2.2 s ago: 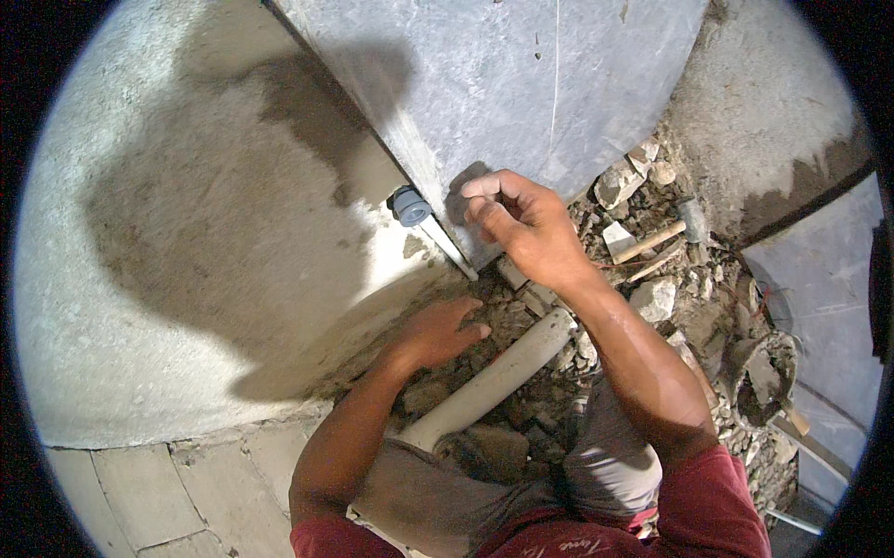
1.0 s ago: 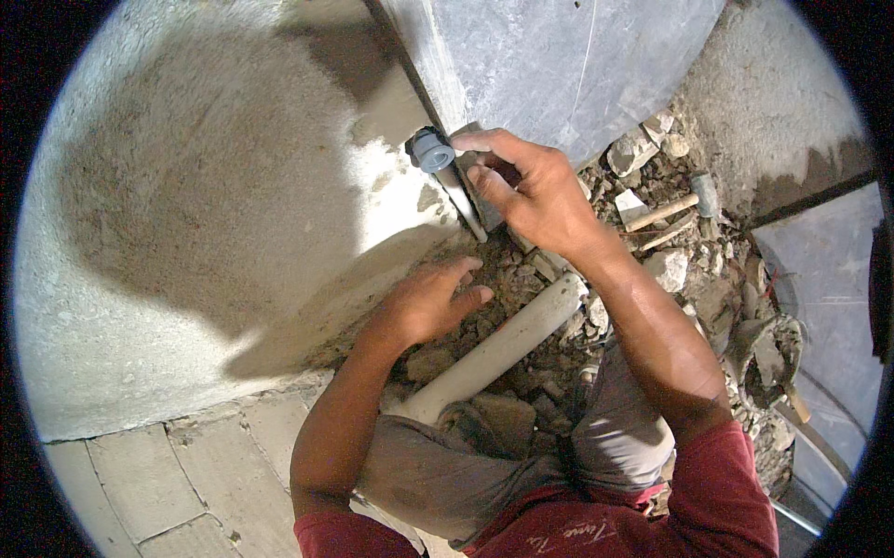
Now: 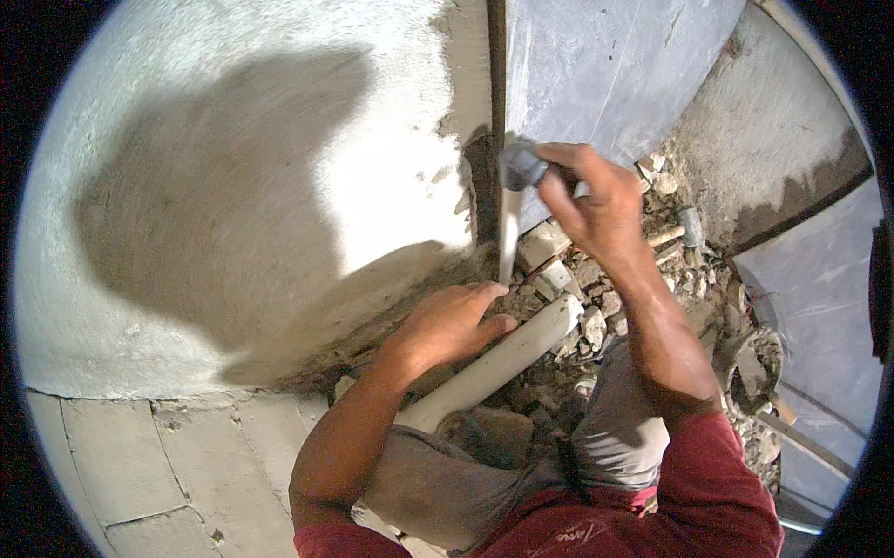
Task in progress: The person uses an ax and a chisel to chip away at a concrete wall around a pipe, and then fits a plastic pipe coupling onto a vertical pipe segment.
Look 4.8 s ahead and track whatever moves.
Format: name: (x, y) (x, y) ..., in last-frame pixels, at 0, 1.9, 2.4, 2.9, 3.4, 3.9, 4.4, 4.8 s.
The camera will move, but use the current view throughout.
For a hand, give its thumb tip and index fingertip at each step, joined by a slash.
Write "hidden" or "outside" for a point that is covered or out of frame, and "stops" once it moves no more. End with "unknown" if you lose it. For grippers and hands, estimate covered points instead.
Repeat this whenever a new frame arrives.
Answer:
thin white pipe with grey elbow fitting: (511, 212) (521, 221) (502, 226) (483, 199) (481, 198) stops
right hand: (548, 172)/(546, 154) (573, 191)/(568, 175) (537, 184)/(530, 172) (518, 169)/(510, 157) (517, 178)/(504, 162) (519, 169)/(507, 155) (504, 170)/(499, 156) (505, 175)/(493, 158)

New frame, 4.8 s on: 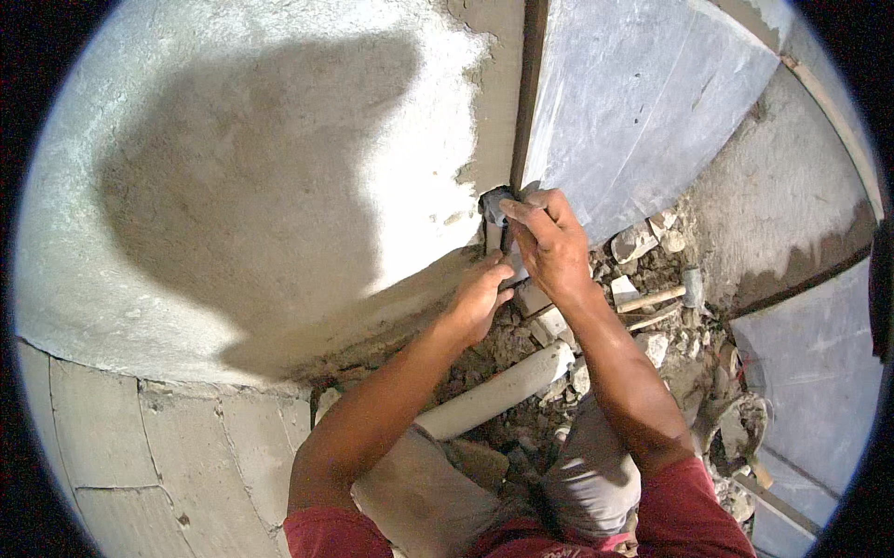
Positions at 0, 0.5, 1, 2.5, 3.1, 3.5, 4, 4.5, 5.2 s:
thin white pipe with grey elbow fitting: (494, 233) (507, 235) (493, 239) (653, 295) (689, 391) (697, 380) stops
steel rebar chisel: hidden hidden hidden hidden (592, 403) (592, 403) (553, 350) (559, 315) (584, 333)
small ax with wooden handle: hidden hidden hidden hidden (672, 418) (669, 433) (673, 414) (680, 386) (669, 361)
left hand: (512, 269)/(514, 259) (517, 271)/(518, 263) (526, 270)/(512, 250) (537, 368)/(537, 339) (558, 421)/(556, 408) (574, 416)/(570, 414) (558, 353)/(560, 345) (562, 320)/(557, 301) (587, 347)/(604, 335)
right hand: (520, 224)/(511, 207) (529, 225)/(520, 206) (526, 230)/(534, 219) (699, 226)/(700, 212) (704, 353)/(706, 347) (663, 433)/(672, 415) (663, 417)/(673, 401) (681, 394)/(683, 381) (640, 375)/(637, 351)

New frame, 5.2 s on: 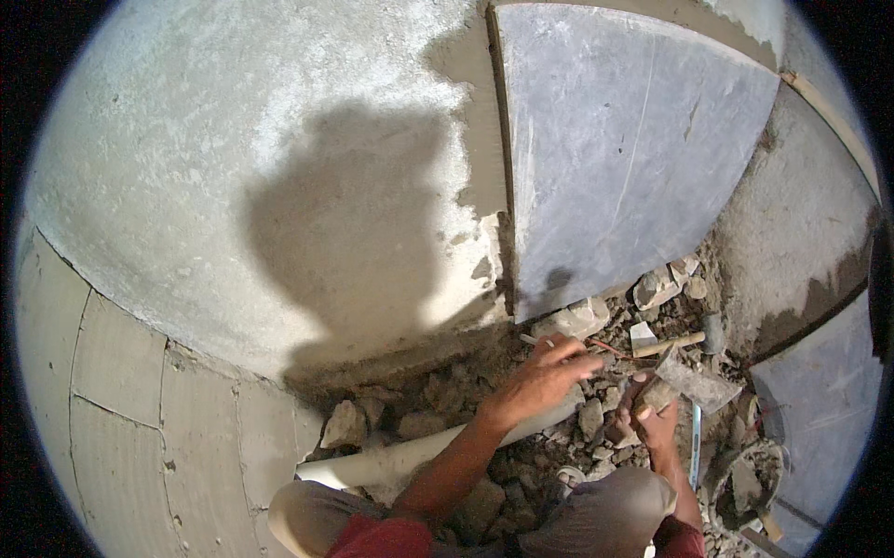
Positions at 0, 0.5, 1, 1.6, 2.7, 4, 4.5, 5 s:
steel rebar chisel: (573, 357) (553, 325) (526, 329) (516, 330) (537, 273) (530, 295) (518, 288) (516, 287)
small ax with wooden handle: (662, 392) (612, 370) (605, 408) (605, 451) (681, 382) (645, 405) (587, 370) (595, 404)
left hand: (577, 373)/(593, 361) (535, 328)/(544, 312) (518, 319)/(532, 311) (508, 308)/(522, 300) (524, 258)/(533, 256) (511, 279)/(523, 273) (505, 280)/(520, 278) (499, 282)/(514, 278)
right hand: (630, 404)/(631, 383) (578, 380)/(585, 368) (583, 409)/(584, 404) (594, 463)/(608, 446) (639, 374)/(632, 354) (606, 391)/(606, 375) (578, 381)/(587, 373) (569, 406)/(574, 371)

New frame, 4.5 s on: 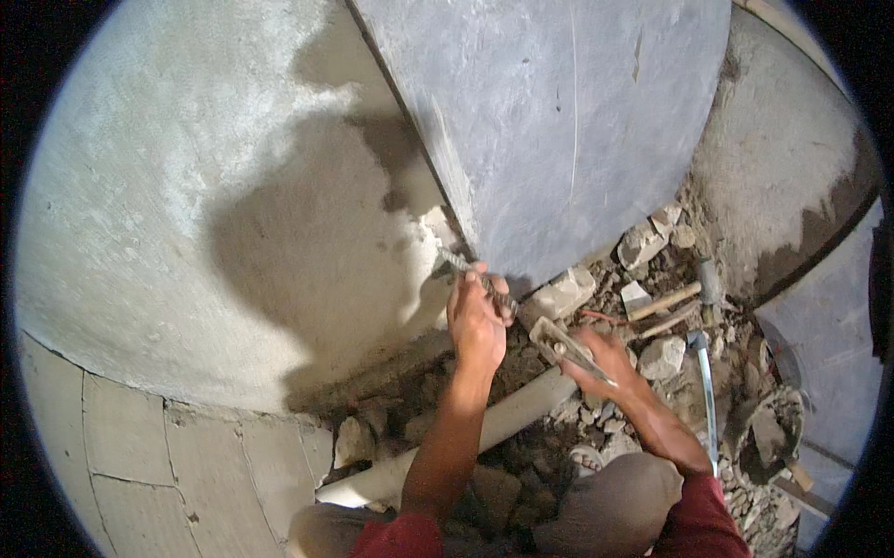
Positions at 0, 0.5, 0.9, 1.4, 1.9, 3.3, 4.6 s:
steel rebar chisel: (479, 280) (477, 279) (483, 298) (480, 303) (473, 302) (491, 289) (485, 306)
small ax with wooden handle: (576, 352) (588, 390) (602, 380) (597, 383) (544, 376) (636, 422) (593, 410)
left hand: (465, 274)/(482, 267) (460, 276)/(477, 268) (475, 284)/(490, 279) (475, 288)/(489, 289) (466, 297)/(483, 292) (481, 279)/(494, 282) (481, 297)/(494, 302)
right hand: (568, 365)/(577, 354) (561, 394)/(559, 358) (570, 387)/(577, 365) (571, 387)/(576, 370) (552, 396)/(546, 367) (584, 400)/(592, 379) (568, 414)/(568, 385)

